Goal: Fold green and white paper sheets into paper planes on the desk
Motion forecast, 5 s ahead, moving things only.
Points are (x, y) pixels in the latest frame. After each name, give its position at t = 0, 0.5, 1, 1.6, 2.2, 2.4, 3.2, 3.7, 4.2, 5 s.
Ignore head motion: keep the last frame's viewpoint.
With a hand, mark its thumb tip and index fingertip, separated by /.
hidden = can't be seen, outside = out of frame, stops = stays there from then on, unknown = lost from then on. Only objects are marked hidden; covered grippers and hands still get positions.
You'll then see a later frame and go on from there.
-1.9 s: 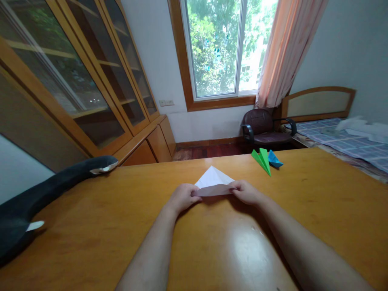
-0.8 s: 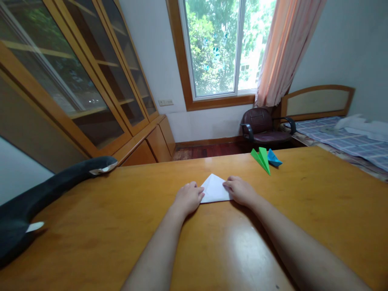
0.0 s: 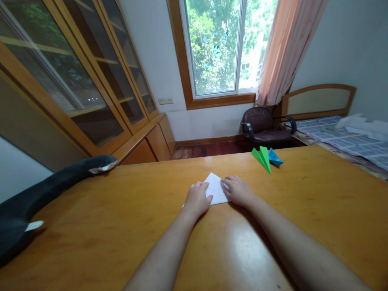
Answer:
white paper sheet: (215, 190) (218, 195) (226, 198) (226, 199) (226, 199) (226, 199) (229, 203) (229, 203) (223, 195) (212, 183)
left hand: (211, 196)/(209, 185) (208, 191)/(210, 181) (214, 191)/(218, 181) (214, 189)/(218, 180) (214, 191)/(219, 182) (213, 191)/(219, 182) (220, 200)/(224, 192) (224, 206)/(226, 195) (223, 202)/(221, 190) (210, 190)/(204, 180)
right hand: (224, 188)/(222, 186) (226, 185)/(222, 174) (226, 178)/(230, 184) (226, 179)/(228, 185) (226, 180)/(228, 184) (226, 180)/(228, 184) (227, 184)/(228, 186) (227, 185)/(228, 187) (227, 179)/(226, 178) (216, 199)/(213, 198)

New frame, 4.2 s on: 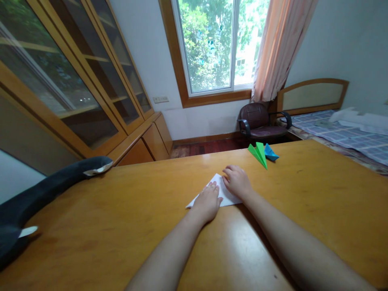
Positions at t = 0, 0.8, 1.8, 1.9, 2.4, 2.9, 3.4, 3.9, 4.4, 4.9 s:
white paper sheet: (221, 192) (209, 180) (209, 181) (209, 181) (210, 175) (210, 176) (210, 175) (209, 178) stops
left hand: (221, 199)/(218, 186) (207, 188)/(202, 178) (209, 188)/(204, 178) (210, 190)/(206, 179) (223, 199)/(220, 184) (210, 193)/(200, 183) (196, 186)/(195, 185) (185, 185)/(185, 188) stops
right hand: (224, 176)/(223, 175) (213, 196)/(211, 196) (220, 187)/(215, 188) (216, 189)/(211, 190) (220, 187)/(215, 178) (221, 188)/(215, 178) stops

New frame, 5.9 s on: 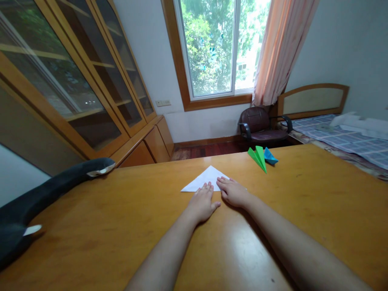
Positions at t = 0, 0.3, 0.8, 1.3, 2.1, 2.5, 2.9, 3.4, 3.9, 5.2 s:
left hand: (220, 203)/(213, 185) (205, 206)/(196, 187) (191, 184)/(187, 184) (205, 188)/(201, 180) (204, 190)/(198, 174) (202, 188)/(197, 170) (199, 185)/(194, 167) (197, 193)/(201, 187) (196, 195)/(199, 190) (195, 185)/(194, 178)
right hand: (223, 192)/(215, 182) (223, 192)/(215, 182) (223, 191)/(215, 182) (223, 192)/(214, 183) (225, 189)/(224, 169) (227, 185)/(224, 166) (224, 188)/(214, 180) (216, 206)/(212, 192) (232, 185)/(223, 182) (228, 182)/(225, 181)

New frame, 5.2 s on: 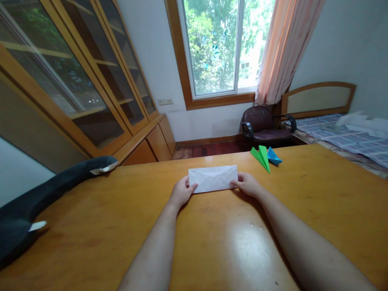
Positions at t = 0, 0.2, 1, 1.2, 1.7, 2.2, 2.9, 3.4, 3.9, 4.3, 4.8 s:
white paper sheet: (213, 179) (213, 180) (215, 182) (215, 181) (212, 178) (212, 179) (217, 183) (216, 186) (214, 186) (215, 185) (207, 171)
left hand: (197, 184)/(196, 177) (197, 184)/(188, 170) (213, 193)/(215, 186) (214, 192)/(214, 185) (209, 189)/(209, 181) (211, 190)/(209, 181) (218, 197)/(218, 183) (210, 190)/(201, 180) (206, 189)/(200, 178) (203, 188)/(200, 172) (192, 180)/(190, 171)
right hand: (231, 182)/(227, 181) (231, 182)/(229, 172) (229, 182)/(229, 184) (221, 189)/(220, 193) (216, 196)/(211, 194) (233, 188)/(230, 192) (221, 189)/(218, 180) (223, 188)/(228, 176) (225, 187)/(228, 176) (226, 185)/(229, 173) (228, 181)/(229, 167)

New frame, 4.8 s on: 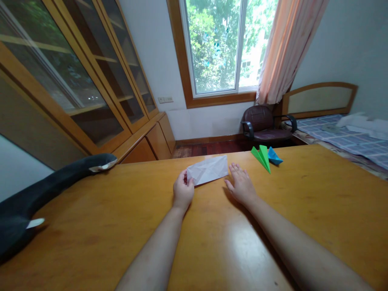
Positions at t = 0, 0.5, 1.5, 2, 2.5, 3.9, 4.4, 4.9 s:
white paper sheet: (207, 171) (190, 168) (204, 175) (210, 175) (211, 177) (211, 178) (211, 181) (212, 188)
left hand: (192, 179)/(190, 170) (190, 179)/(194, 177) (204, 195)/(211, 193) (195, 193)/(194, 180) (195, 189)/(196, 184) (194, 183)/(195, 181) (192, 185)/(188, 171) (194, 189)/(195, 191)
right hand: (228, 180)/(229, 167) (230, 181)/(227, 184) (221, 194)/(215, 190) (231, 188)/(222, 185) (229, 182)/(227, 184) (230, 183)/(227, 181) (232, 182)/(228, 170) (230, 183)/(232, 186)

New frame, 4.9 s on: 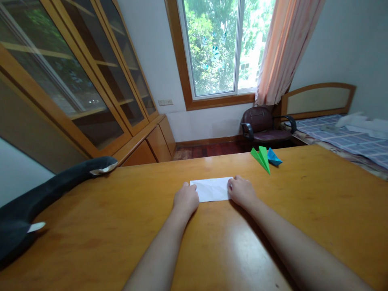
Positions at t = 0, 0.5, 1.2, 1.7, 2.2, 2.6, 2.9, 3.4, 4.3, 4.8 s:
left hand: (194, 191)/(195, 193) (211, 194)/(211, 190) (214, 193)/(213, 183) (212, 193)/(201, 181) (201, 189)/(197, 177) (200, 183)/(190, 174) (198, 182)/(193, 172) (199, 179)/(197, 180) (199, 179)/(194, 177) (199, 180)/(194, 177)
right hand: (230, 185)/(232, 188) (225, 188)/(224, 190) (216, 194)/(213, 183) (217, 195)/(216, 183) (221, 195)/(217, 183) (223, 191)/(218, 178) (231, 176)/(236, 164) (232, 177)/(233, 174) stops

